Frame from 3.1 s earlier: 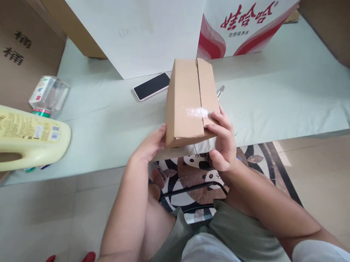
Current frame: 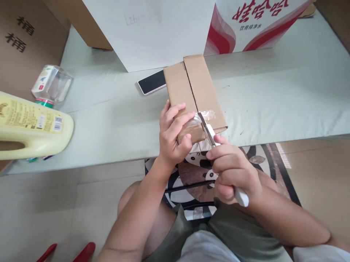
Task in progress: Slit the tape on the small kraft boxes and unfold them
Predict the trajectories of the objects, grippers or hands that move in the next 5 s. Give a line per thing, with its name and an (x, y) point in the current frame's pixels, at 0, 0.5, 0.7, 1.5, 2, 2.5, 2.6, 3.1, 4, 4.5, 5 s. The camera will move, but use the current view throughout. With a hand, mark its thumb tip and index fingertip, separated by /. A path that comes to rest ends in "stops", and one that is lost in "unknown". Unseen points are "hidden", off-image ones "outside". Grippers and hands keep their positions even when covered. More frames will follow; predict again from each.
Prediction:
small kraft box: (194, 98) (195, 98) (196, 98) (193, 98) (189, 95) (164, 87) (178, 93) (192, 97) (196, 100) (177, 121) (173, 100)
white utility knife: (220, 154) (227, 158) (221, 159) (227, 122) (228, 113) (221, 108) stops
left hand: (191, 136)/(196, 116) (193, 135)/(197, 116) (192, 135)/(198, 116) (186, 137)/(192, 116) (190, 154)/(179, 106) (129, 112)/(130, 99) (144, 111)/(143, 106) (152, 108)/(158, 107) (152, 117)/(159, 122) unknown
right hand: (223, 193)/(218, 187) (230, 191)/(221, 187) (219, 191)/(216, 190) unknown

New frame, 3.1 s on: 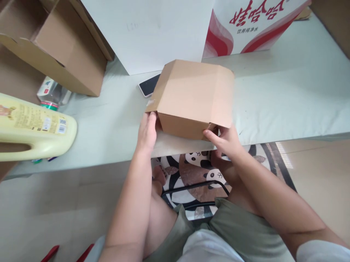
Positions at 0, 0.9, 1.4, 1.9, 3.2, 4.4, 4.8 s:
small kraft box: (191, 99) (195, 102) (177, 122) (173, 102) (303, 16) stops
small kraft box: (57, 49) (57, 49) (57, 49) (57, 49) (57, 49) outside (16, 102)
left hand: (153, 110)/(159, 109) (154, 118)/(160, 123) unknown
right hand: (201, 130)/(207, 129) (246, 109)/(243, 120) (239, 112)/(234, 120) (233, 112)/(227, 106) (348, 37)/(340, 55) (68, 78)/(48, 53) (118, 89)/(120, 83)

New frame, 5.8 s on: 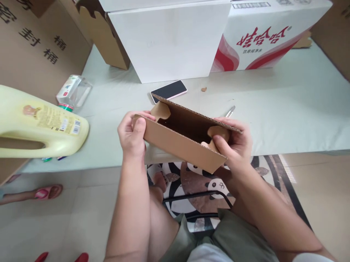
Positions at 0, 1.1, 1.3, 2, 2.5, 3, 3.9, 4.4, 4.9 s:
white utility knife: (230, 113) (230, 113) (230, 113) (230, 113) (230, 113) (230, 113) (227, 120) (234, 116) (234, 140)
small kraft box: (187, 134) (181, 138) (183, 138) (190, 119) (206, 108) (212, 114) (192, 126) (195, 126) (190, 127)
left hand: (143, 116)/(148, 118) (152, 117)/(156, 114) (150, 117)/(154, 114) (133, 116)/(138, 114) (164, 116)/(175, 125) unknown
right hand: (215, 137)/(219, 124) (225, 150)/(207, 136) (234, 137)/(225, 121) (209, 138)/(217, 111) (220, 130)/(222, 111) (220, 143)/(217, 118) (216, 131)/(216, 130) (222, 133)/(225, 118) unknown

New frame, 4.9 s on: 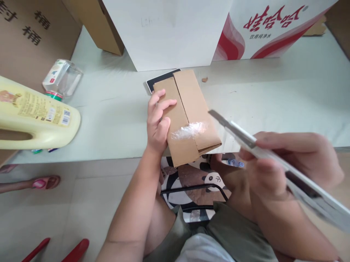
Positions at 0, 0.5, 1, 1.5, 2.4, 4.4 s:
white utility knife: (235, 135) (234, 181) (224, 174) (233, 184) (220, 106) (220, 106)
small kraft box: (186, 116) (188, 117) (187, 116) (189, 116) (182, 101) (173, 107)
left hand: (170, 113)/(176, 105) (173, 113)/(179, 105) (172, 119)/(179, 106) (172, 120)/(180, 106) (159, 112)/(154, 99) (135, 105)/(140, 106)

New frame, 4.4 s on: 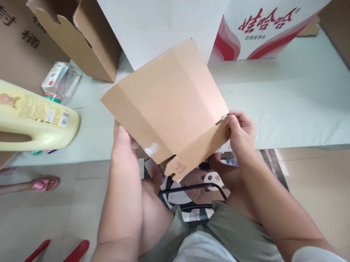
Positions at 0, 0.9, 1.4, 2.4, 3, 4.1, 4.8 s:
small kraft box: (170, 108) (174, 95) (217, 75) (310, 33) stops
small kraft box: (81, 40) (81, 40) (81, 40) (81, 40) (62, 33) (37, 48) (49, 31)
left hand: (132, 106)/(137, 107) (137, 106)/(133, 105) (146, 108)/(150, 110) (137, 105)/(140, 111) (94, 115)/(92, 126) (92, 111)/(89, 122) (82, 117)/(81, 125)
right hand: (229, 115)/(226, 117) (212, 122)/(214, 123) unknown

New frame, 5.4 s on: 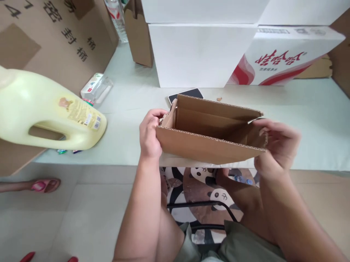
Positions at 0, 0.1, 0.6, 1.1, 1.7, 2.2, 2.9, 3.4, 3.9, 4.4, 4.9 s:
small kraft box: (211, 130) (220, 126) (235, 124) (228, 128) (229, 132) (223, 131) (228, 112) (218, 117) (235, 126) (238, 128) (237, 129)
left hand: (153, 115)/(164, 115) (165, 115)/(171, 115) (186, 119)/(187, 106) (199, 128)/(185, 104) (197, 122)/(186, 127) (188, 127)/(182, 123) (180, 118)/(191, 120) (184, 116)/(195, 117) (207, 126)/(205, 122) (206, 124)/(206, 111) (216, 121)/(218, 121)
right hand: (252, 143)/(266, 127) (258, 139)/(276, 119) (255, 147)/(245, 129) (259, 144)/(256, 130) (253, 137)/(263, 120) (259, 138)/(257, 118) (245, 135)/(253, 118) (248, 144)/(242, 117) (255, 149)/(248, 127) (241, 150)/(227, 138) (242, 149)/(234, 144)

